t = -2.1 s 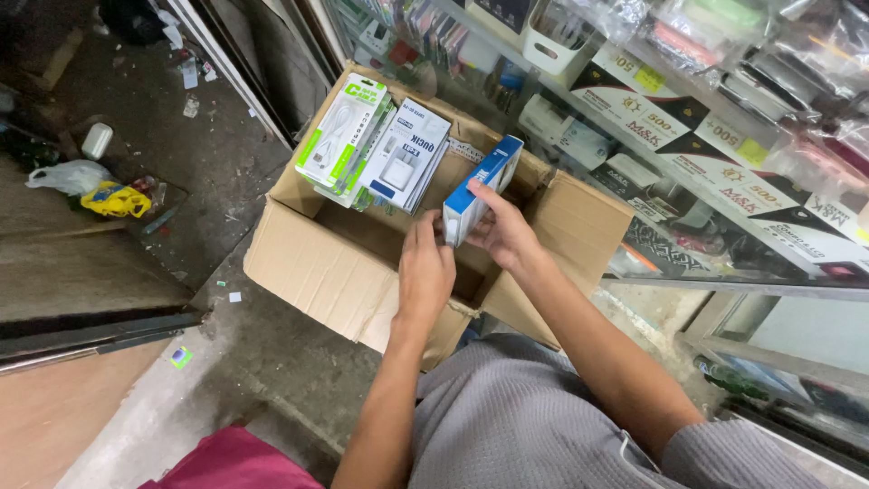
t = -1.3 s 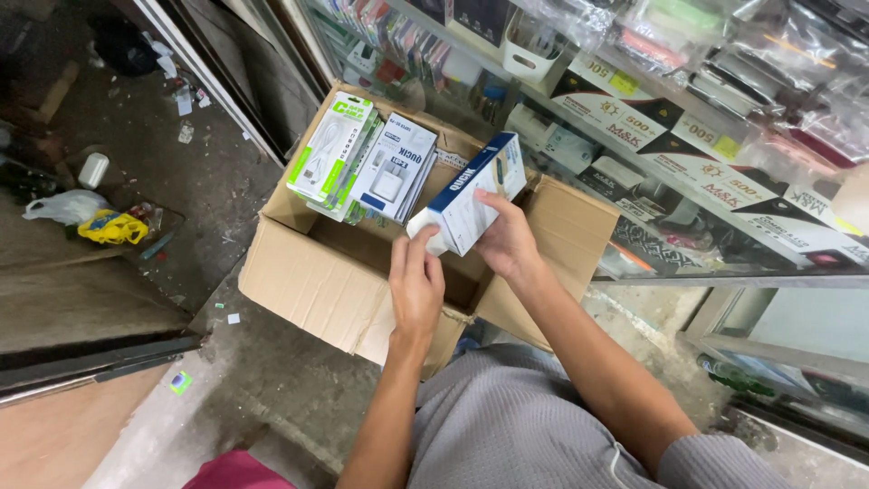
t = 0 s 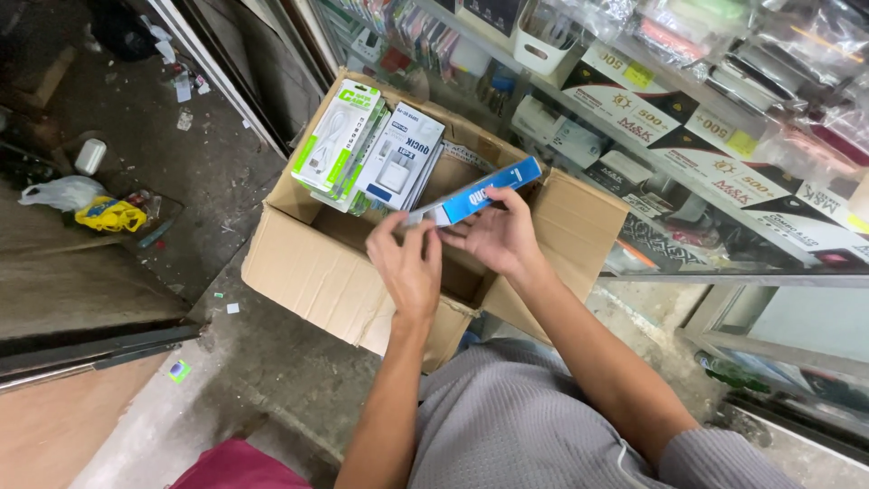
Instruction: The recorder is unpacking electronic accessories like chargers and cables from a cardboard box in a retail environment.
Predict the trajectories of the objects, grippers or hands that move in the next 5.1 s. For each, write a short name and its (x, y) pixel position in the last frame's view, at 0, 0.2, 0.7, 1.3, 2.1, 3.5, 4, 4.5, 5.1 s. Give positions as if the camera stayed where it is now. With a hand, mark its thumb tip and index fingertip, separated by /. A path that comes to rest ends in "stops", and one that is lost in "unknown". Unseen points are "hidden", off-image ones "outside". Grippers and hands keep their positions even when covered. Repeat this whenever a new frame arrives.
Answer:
blue and white charger box: (482, 193) (481, 194) (481, 200) (490, 202) (488, 197) (485, 203) (488, 199) (484, 206) (500, 198)
left hand: (431, 230)/(425, 222) (433, 231)/(423, 234) (418, 238)/(428, 236) (434, 244)/(436, 238) (443, 241)/(433, 225) (456, 230)/(444, 206) (448, 223)/(439, 218) (432, 227)/(425, 225) (429, 235)/(431, 224)
right hand: (492, 190)/(453, 194) (499, 204)/(466, 182) (504, 229)/(473, 187) (521, 236)/(480, 184) (515, 227)/(482, 187) (487, 181)/(461, 205) (491, 180)/(466, 199) (505, 193)/(487, 182) (528, 202)/(495, 163)

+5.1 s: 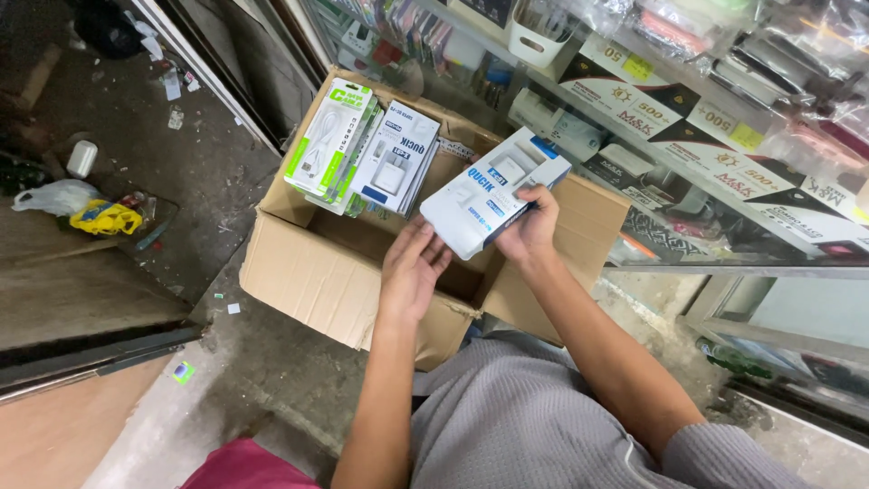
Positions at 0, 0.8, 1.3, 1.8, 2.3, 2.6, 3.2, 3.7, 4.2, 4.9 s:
blue and white charger box: (496, 190) (497, 183) (505, 174) (479, 174) (495, 155) (521, 141) (487, 185) (480, 193) (474, 183) (471, 184)
white plastic tray: hidden (441, 248) (446, 253) (448, 261) (455, 253) (448, 244) (405, 213) (449, 199) (462, 202) (459, 205)
white charger plug: (511, 167) hidden hidden hidden (466, 231) (457, 219) (398, 185) (443, 170) (456, 174) (451, 177)
coiled white USB cable: hidden hidden (447, 252) (449, 265) (454, 269) (439, 277) (409, 249) (455, 236) (459, 239) (464, 243)
left hand: (424, 230)/(425, 218) (405, 237)/(422, 228) (428, 252)/(432, 233) (447, 245)/(441, 225) (451, 253)/(448, 224) (436, 261)/(434, 230) (397, 235)/(393, 211) (444, 220)/(432, 197) (444, 236)/(445, 217) (452, 248)/(459, 232)
right hand: (524, 194)/(489, 155) (529, 179)/(496, 148) (535, 162)/(515, 152) (476, 189)/(481, 176) (495, 168)/(500, 159) (517, 155)/(523, 150) (487, 197)/(500, 182) (493, 197)/(485, 185) (483, 202)/(489, 187) (481, 202)/(485, 186)

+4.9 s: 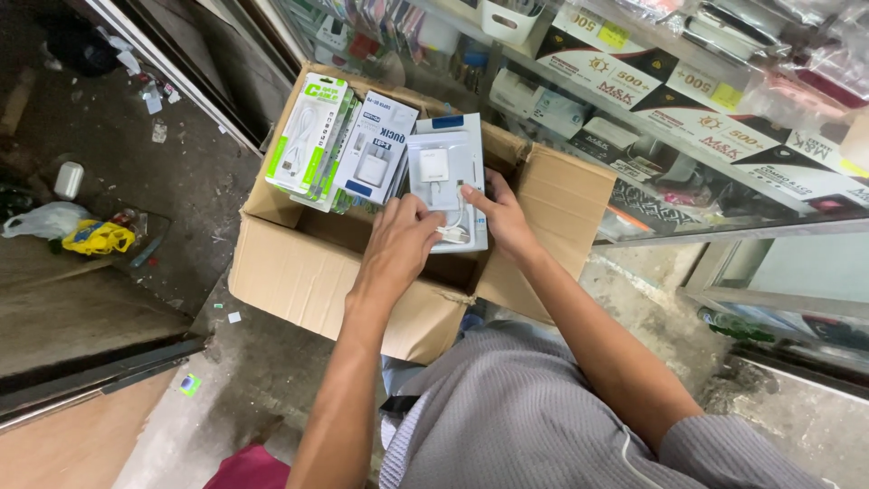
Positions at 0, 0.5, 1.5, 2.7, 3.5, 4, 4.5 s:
blue and white charger box: (455, 170) (452, 170) (464, 155) (471, 153) (456, 152) (451, 150) (445, 160)
white plastic tray: (444, 192) (440, 192) (440, 192) (446, 199) (437, 195) (436, 205) (439, 210)
white charger plug: (433, 164) (429, 166) (432, 170) (438, 172) (431, 175) (430, 181) (428, 188)
coiled white USB cable: (451, 231) (452, 222) (458, 235) (430, 192) (439, 220) (443, 233) (446, 249)
left hand: (439, 237)/(444, 220) (437, 223)/(439, 218) (454, 214)/(451, 231) (444, 211)/(426, 180) (456, 224)/(446, 197) (427, 199)/(401, 183) (445, 199)/(406, 167)
right hand: (466, 187)/(469, 169) (462, 187)/(462, 170) (465, 195)/(481, 166) (471, 196)/(483, 178) (457, 203)/(467, 176) (447, 207)/(466, 175) (441, 214)/(465, 173)

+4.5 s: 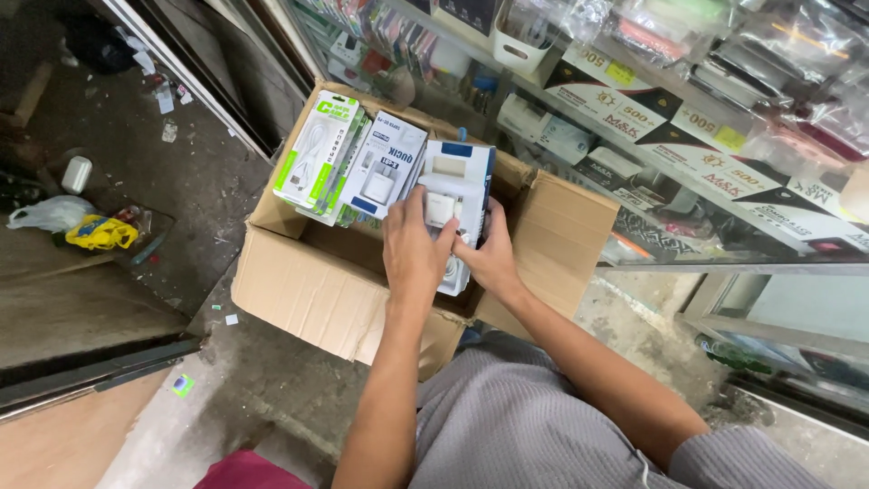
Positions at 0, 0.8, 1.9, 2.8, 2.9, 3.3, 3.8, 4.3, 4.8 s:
blue and white charger box: (456, 182) (446, 185) (468, 177) (463, 209) (462, 206) (480, 193) (487, 196) (487, 206) (487, 206)
white plastic tray: (448, 231) (440, 243) (456, 230) (452, 235) (454, 233) (469, 221) (473, 223) stops
white charger plug: (439, 209) (430, 219) (431, 198) (435, 226) (438, 221) (456, 212) (459, 215) (443, 205) (466, 211)
coiled white USB cable: (452, 269) (448, 265) (458, 252) (455, 253) (457, 251) (465, 245) (468, 245) (472, 244) (475, 244)
left hand: (454, 222)/(419, 188) (441, 222)/(414, 204) (438, 208)/(400, 179) (433, 218)/(432, 221) (434, 212)/(435, 221) (451, 208)/(446, 213) (460, 208)/(450, 211) (446, 202)/(439, 208) (473, 215)/(458, 207)
right hand: (449, 235)/(475, 196) (442, 242)/(459, 203) (458, 227)/(476, 199) (461, 223)/(449, 231) (463, 222)/(452, 229) (477, 211)/(475, 221) (477, 209)/(495, 221) (469, 214)/(461, 202) (485, 218)/(465, 201)

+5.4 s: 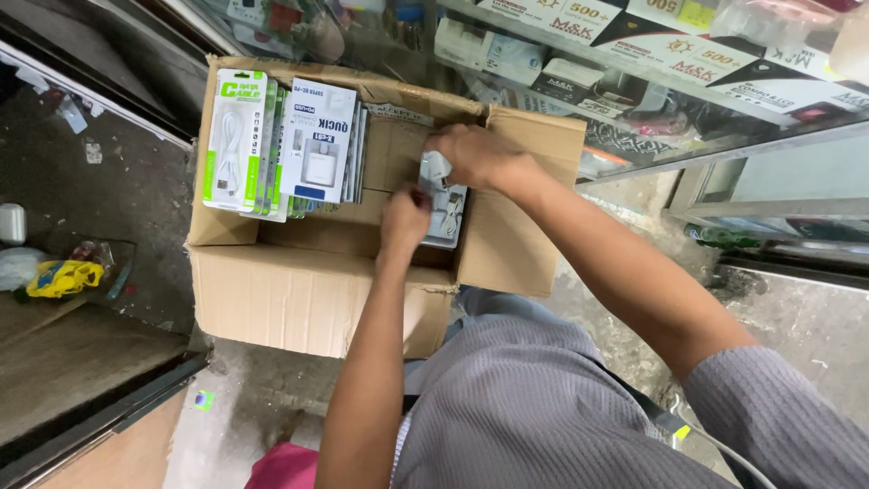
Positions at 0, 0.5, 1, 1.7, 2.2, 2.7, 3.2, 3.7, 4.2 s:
white plastic tray: (443, 209) (443, 209) (443, 209) (443, 209) (443, 209) (437, 191) (443, 197) (442, 199) (445, 214)
coiled white USB cable: (449, 213) (441, 211) (432, 208) (436, 202) (441, 193) (434, 180) stops
left hand: (426, 196)/(423, 192) (449, 213)/(437, 210) (424, 197)/(426, 206) (431, 201)/(435, 217) (450, 218)/(413, 180) (458, 213)/(399, 187) (420, 215)/(413, 179) (434, 221)/(422, 201) (403, 195)/(388, 180)
right hand: (450, 185)/(430, 156) (457, 173)/(424, 143) (469, 171)/(426, 164) (444, 177)/(425, 180) (461, 140)/(450, 133) (464, 148)/(456, 142) (464, 157)/(455, 152) (458, 160)/(451, 155) (426, 179)/(414, 171)

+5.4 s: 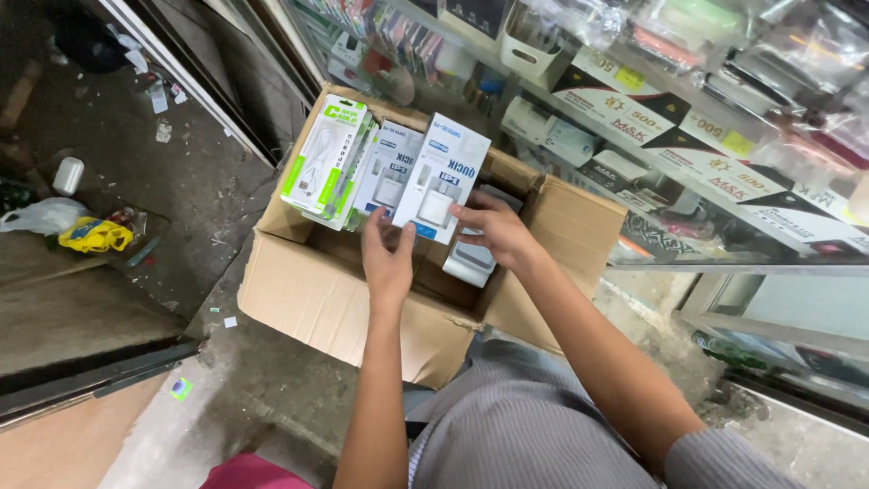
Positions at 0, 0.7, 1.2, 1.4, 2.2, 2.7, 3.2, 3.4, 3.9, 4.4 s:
blue and white charger box: (441, 178) (490, 198) (486, 219) (476, 230) (464, 224) (481, 224) (489, 233) (490, 235) (488, 231) (486, 221)
left hand: (409, 227)/(384, 208) (466, 260)/(448, 231) (446, 266)/(439, 238) (442, 261)/(427, 227) (453, 238)/(424, 201) (468, 245)/(450, 221) (456, 248)/(445, 227) stops
right hand: (455, 206)/(454, 200) (478, 216)/(486, 198) (482, 242)/(481, 209) (488, 254)/(474, 220) (480, 244)/(486, 201) (464, 264)/(510, 188) (489, 261)/(483, 193) (487, 260)/(481, 194) (492, 255)/(478, 194) (498, 246)/(467, 194)

